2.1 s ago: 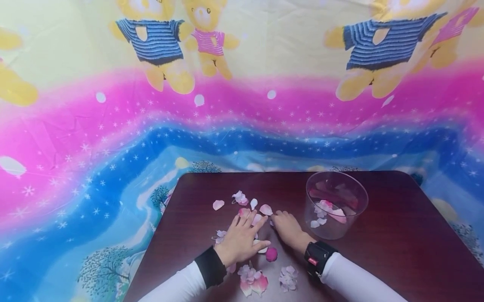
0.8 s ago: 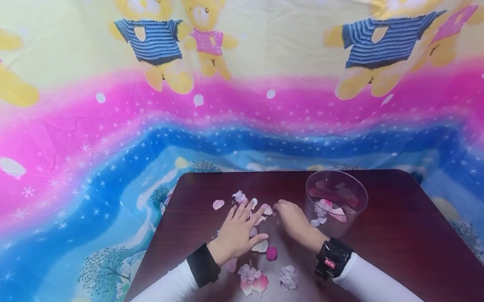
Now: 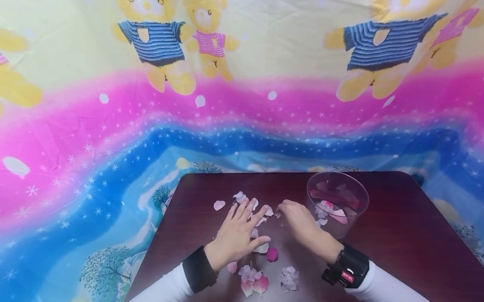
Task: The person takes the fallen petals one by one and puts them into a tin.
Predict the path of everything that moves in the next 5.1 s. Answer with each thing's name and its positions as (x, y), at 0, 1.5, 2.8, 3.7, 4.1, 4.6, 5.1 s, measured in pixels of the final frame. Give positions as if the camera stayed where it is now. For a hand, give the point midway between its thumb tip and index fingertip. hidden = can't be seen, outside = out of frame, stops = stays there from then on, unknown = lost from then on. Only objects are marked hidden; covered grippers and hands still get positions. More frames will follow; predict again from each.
small lilac petal: (279, 216) (325, 191) hidden hidden hidden hidden hidden
left hand: (268, 223) (296, 233) (265, 222) (243, 210) (233, 206) (231, 210) (227, 214)
right hand: (282, 217) (324, 191) (276, 219) (257, 214) (246, 212) (240, 213) (240, 214)

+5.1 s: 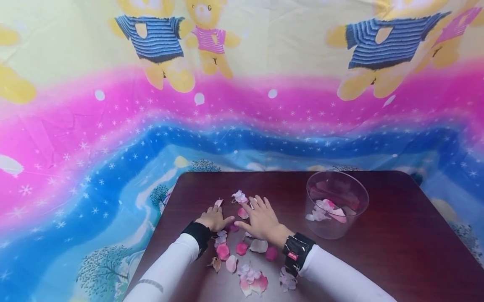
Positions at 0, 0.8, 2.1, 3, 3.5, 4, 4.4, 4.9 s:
pale pink petal: (219, 203) hidden (256, 206) (260, 207) (272, 196) (301, 187) (320, 184) hidden
left hand: (226, 213) (240, 208) (258, 219) (252, 214) (263, 219) (284, 226) unknown
right hand: (239, 213) (249, 203) (259, 208) (264, 209) (274, 197) (305, 188) (325, 186) (322, 191)

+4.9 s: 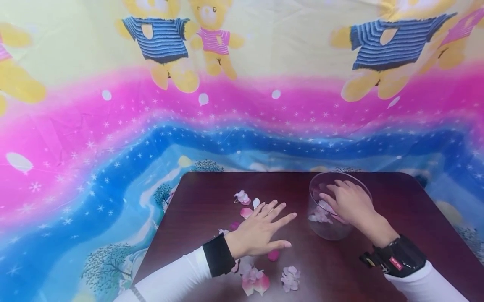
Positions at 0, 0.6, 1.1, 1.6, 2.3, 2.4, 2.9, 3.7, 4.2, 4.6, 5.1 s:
large white petal: (262, 246) (262, 246) (262, 246) (262, 246) (258, 247) (257, 247) (258, 247) (259, 233) (262, 215) (264, 210) (279, 205)
left hand: (294, 230) (275, 217) (256, 216) (255, 220) (255, 234) (255, 234) (257, 236) (257, 230) (255, 217) (256, 215) (263, 215)
right hand: (325, 192) (292, 203) (277, 218) (271, 219) (259, 244) (260, 245) (258, 249) (265, 235) (267, 216) (269, 210) (284, 205)

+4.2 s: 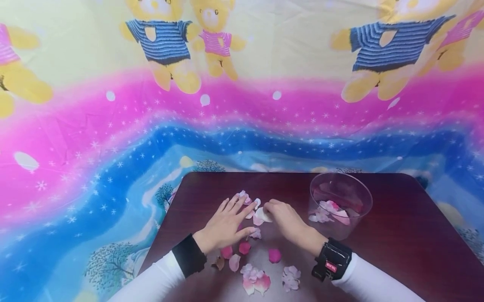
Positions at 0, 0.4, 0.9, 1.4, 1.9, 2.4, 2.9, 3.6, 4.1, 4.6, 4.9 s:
large white petal: (263, 215) (265, 210) (279, 205) (295, 191) (314, 182) (321, 183) (316, 222) stops
left hand: (256, 216) (257, 214) (264, 215) (280, 216) unknown
right hand: (268, 216) (270, 210) (285, 205) (300, 191) (319, 183) (329, 183) (327, 192) (314, 190) (287, 203) (277, 209) (272, 211)

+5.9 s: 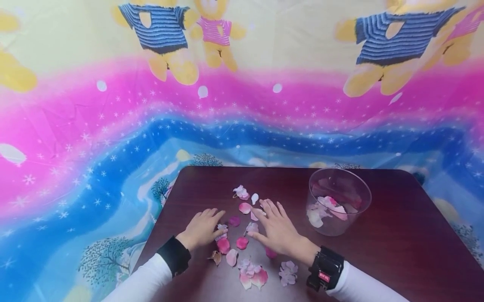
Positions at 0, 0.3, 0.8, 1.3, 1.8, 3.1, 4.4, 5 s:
lilac blossom sprig: (222, 231) (223, 231) (222, 234) (220, 229) (230, 211) (247, 207) (252, 207) (273, 196)
left hand: (225, 222) (221, 230) (219, 232) (217, 223) (225, 208) (244, 208) (249, 209) (263, 217)
right hand: (250, 221) (245, 227) (240, 235) (243, 228) (245, 212) (251, 212) (258, 209) (278, 197)

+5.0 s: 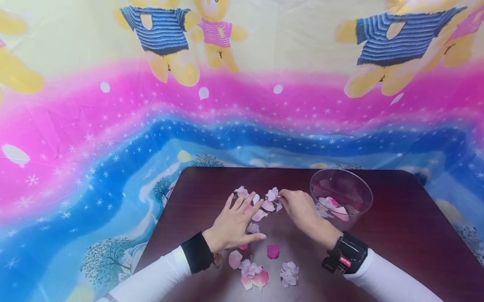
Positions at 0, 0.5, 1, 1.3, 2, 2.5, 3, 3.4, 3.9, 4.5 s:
lilac blossom sprig: (274, 196) (295, 186) (321, 176) (328, 180) hidden hidden hidden hidden hidden hidden
right hand: (279, 198) (302, 187) (327, 178) (338, 186) (318, 188) (289, 201) (274, 218) (265, 225) (250, 235) (243, 245)

